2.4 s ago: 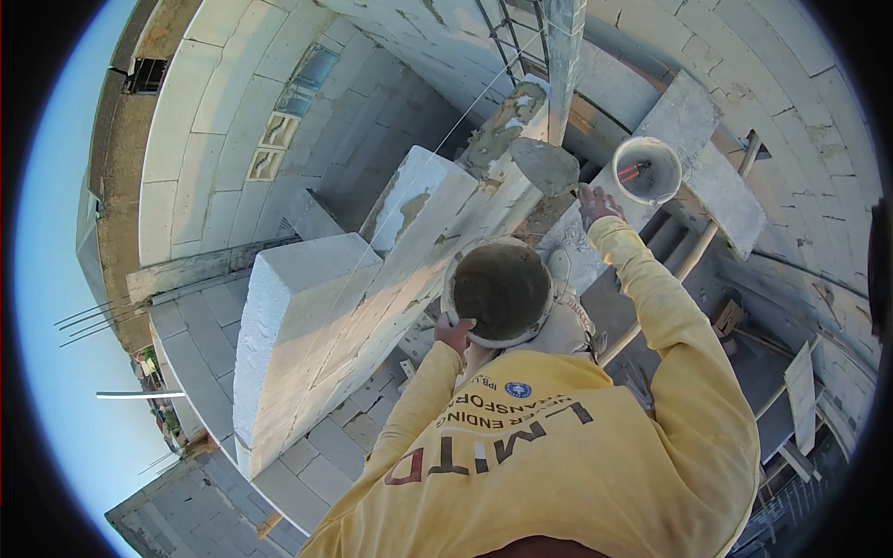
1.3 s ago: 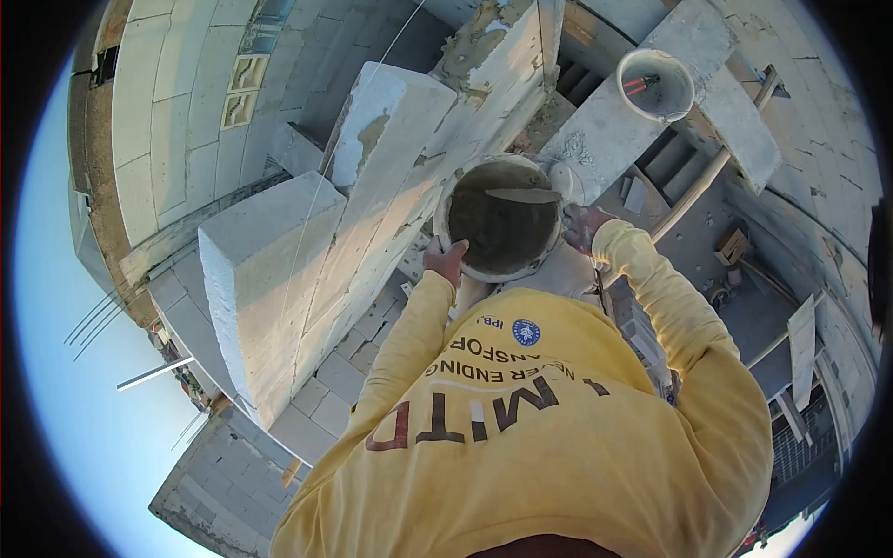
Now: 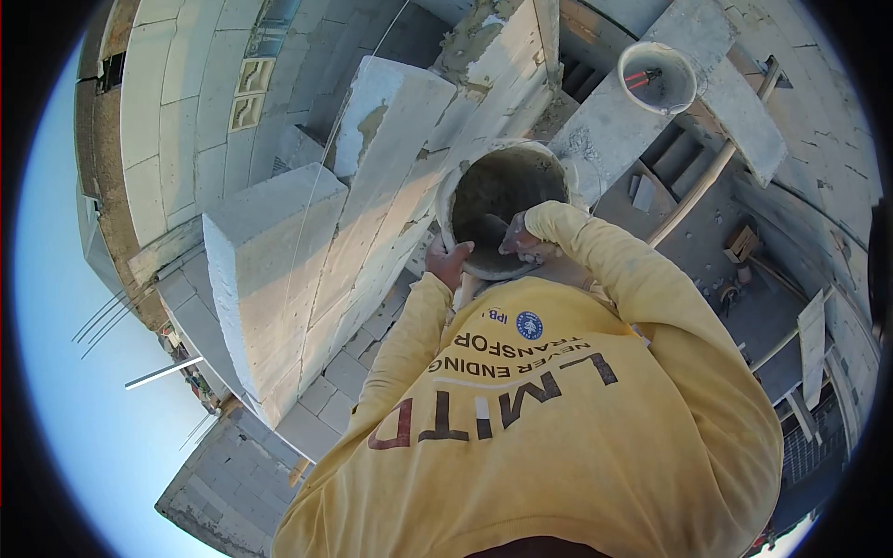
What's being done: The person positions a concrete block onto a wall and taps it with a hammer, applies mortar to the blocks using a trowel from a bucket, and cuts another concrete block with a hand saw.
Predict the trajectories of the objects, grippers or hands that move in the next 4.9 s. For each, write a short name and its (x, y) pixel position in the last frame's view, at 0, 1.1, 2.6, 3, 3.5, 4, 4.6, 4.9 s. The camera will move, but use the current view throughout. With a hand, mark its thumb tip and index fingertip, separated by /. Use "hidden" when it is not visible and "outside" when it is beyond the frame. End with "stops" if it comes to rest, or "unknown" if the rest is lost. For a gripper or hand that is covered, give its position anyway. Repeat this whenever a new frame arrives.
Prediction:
mortar bucket: (505, 211) (479, 203) (492, 200) (504, 194) (515, 201) (487, 185) (484, 183) (495, 175)
masonry trowel: (491, 230) (455, 80) (467, 112) (523, 178) (502, 217) (513, 165) (440, 95) (461, 79)
left hand: (469, 242)/(468, 232) (451, 239)/(445, 232) (458, 234)/(454, 225) (474, 223)/(469, 216) (482, 230)/(472, 224) (455, 218)/(450, 214) (451, 216)/(447, 213) (460, 205)/(454, 203)
right hand: (505, 251)/(515, 254) (492, 152)/(494, 124) (469, 184)/(481, 163) (544, 205)/(548, 203) (531, 243)/(529, 241) (557, 230)/(539, 215) (467, 189)/(475, 152) (505, 179)/(511, 142)

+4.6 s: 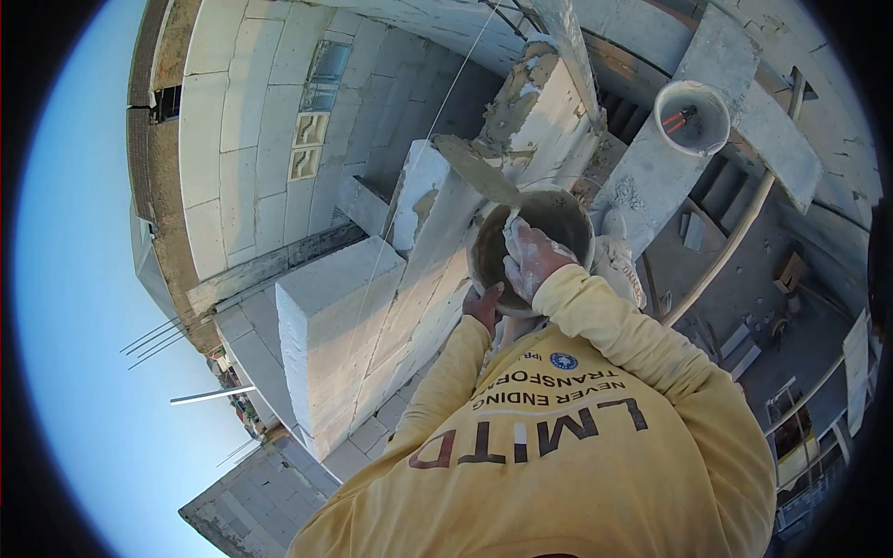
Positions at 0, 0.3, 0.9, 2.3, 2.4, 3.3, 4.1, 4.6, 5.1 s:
mortar bucket: (530, 251) (538, 243) (536, 251) (542, 253) (541, 258) (579, 238) (632, 205) (613, 214) (613, 214)
masonry trowel: (484, 177) (499, 164) (492, 162) (525, 212) (558, 224) (588, 398) (547, 405) (537, 407) (570, 358)
left hand: (499, 283)/(497, 279) (507, 273)/(502, 270) (507, 281)/(503, 274) (507, 275)/(502, 273) (509, 277)/(502, 275) (579, 259)/(567, 253) (614, 217)/(603, 215) (596, 263)/(588, 252) (522, 372)/(530, 356)
right hand: (511, 265)/(517, 230) (543, 257)/(549, 221) (534, 234)/(529, 208) (536, 288)/(549, 259) (551, 305)/(575, 274) (556, 411)/(565, 415) (516, 415)/(522, 417) (513, 418)/(518, 419) (538, 380)/(554, 375)

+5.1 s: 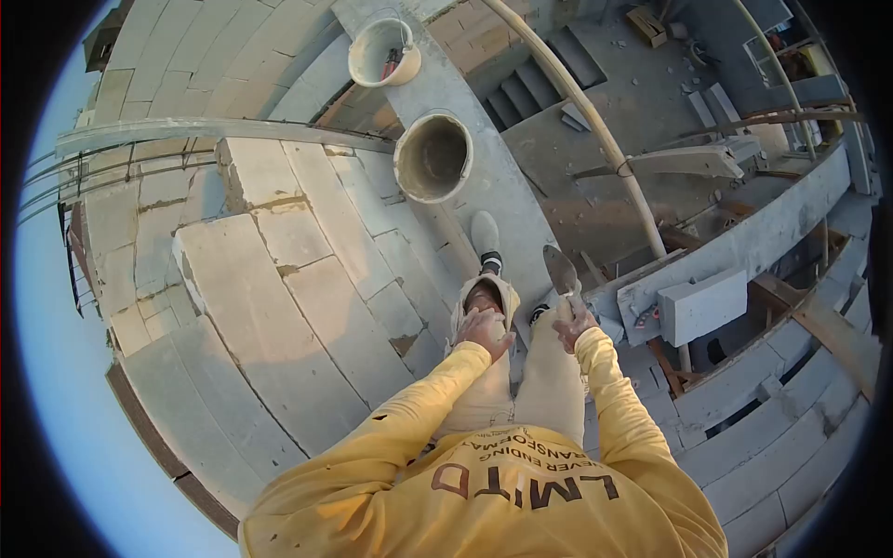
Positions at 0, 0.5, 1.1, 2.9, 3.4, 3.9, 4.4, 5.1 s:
masonry trowel: (562, 273) (459, 164) (449, 174) stops
hand saw with orange handle: (646, 315) (646, 315) (646, 315) (658, 311) (624, 325) (625, 380) (607, 312) (240, 262)
left hand: (512, 338)/(500, 316) (484, 323)/(479, 309) (500, 316)/(495, 305) (534, 333)/(532, 318) (528, 334)/(531, 320) (532, 348)/(527, 331) (579, 334)/(574, 335) (280, 283)/(269, 284)
right hand: (556, 327)/(570, 304) (467, 188)/(468, 184) (512, 280)/(516, 281) (634, 316)/(639, 319) (579, 342)/(581, 345) (594, 402)/(590, 405) (560, 401)/(576, 374) (533, 306)/(540, 273)

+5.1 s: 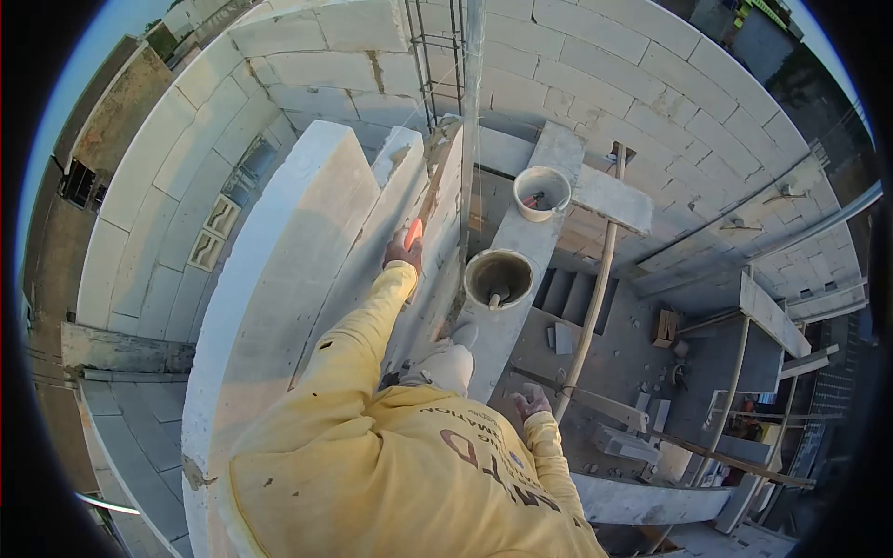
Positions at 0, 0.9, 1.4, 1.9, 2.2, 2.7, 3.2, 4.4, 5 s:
hand saw with orange handle: (427, 205) (441, 156) (442, 163) (444, 147) (445, 149) (450, 143) (569, 310) (488, 536) (519, 527)
left hand: (417, 241)/(406, 229) (436, 204)/(434, 206) (439, 205)/(436, 216) (433, 199)/(427, 213) (434, 196)/(426, 212) (440, 208)/(436, 217) (494, 293)/(485, 303) (489, 423)/(489, 406) (527, 443)/(530, 434)
right hand: (514, 397)/(526, 386) (542, 384)/(544, 383) (542, 332)/(546, 332) (460, 200)/(465, 212) (432, 179)/(439, 195) (438, 179)/(439, 191) (530, 353)/(532, 360) (428, 492)/(417, 492) (481, 503)/(471, 506)

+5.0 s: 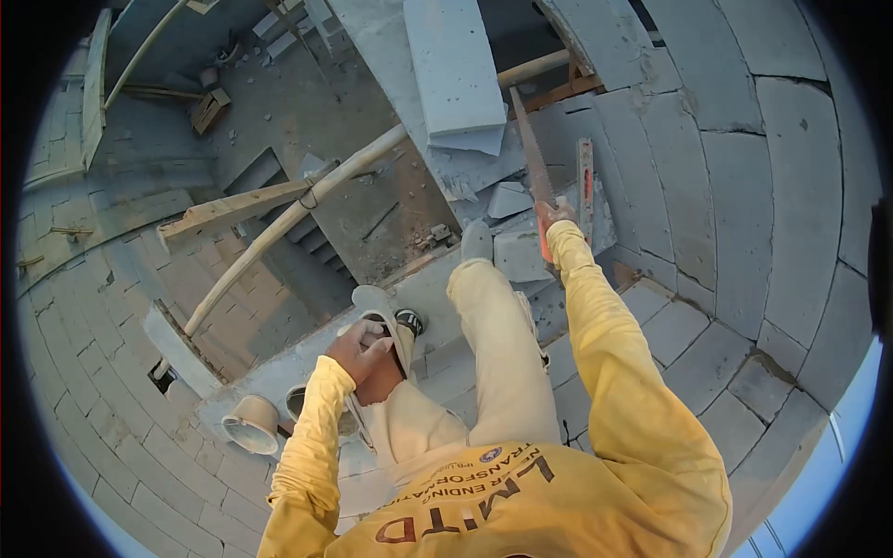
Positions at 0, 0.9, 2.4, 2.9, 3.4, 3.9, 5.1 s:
hand saw with orange handle: (537, 174) (500, 103) (438, 103) (519, 97) (502, 97) (456, 162) (589, 191)
pitted pale concrete block: (453, 63) (453, 63) (453, 63) (459, 64) (453, 64) (475, 118) (466, 124)
left hand: (387, 344)/(376, 333) (450, 204)/(449, 180) (449, 213)/(450, 190) (430, 119)/(413, 111) (444, 105)/(419, 95) (428, 131)/(428, 115) (411, 82)/(401, 89)
right hand: (537, 205)/(552, 200) (499, 125)/(509, 128) (440, 118)/(460, 125) (501, 122)/(526, 121) (489, 122)/(506, 116) (469, 205)/(480, 192) (570, 203)/(578, 206)

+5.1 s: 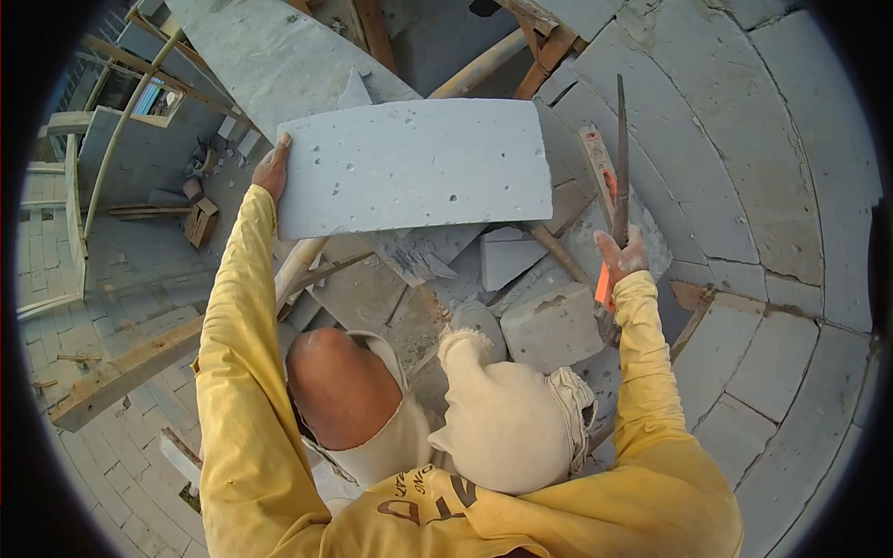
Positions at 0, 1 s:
hand saw with orange handle: (621, 202) (600, 234)
left hand: (285, 134)/(292, 149) (281, 159)/(294, 172)
right hand: (598, 234)/(613, 234) (567, 257)/(581, 248)

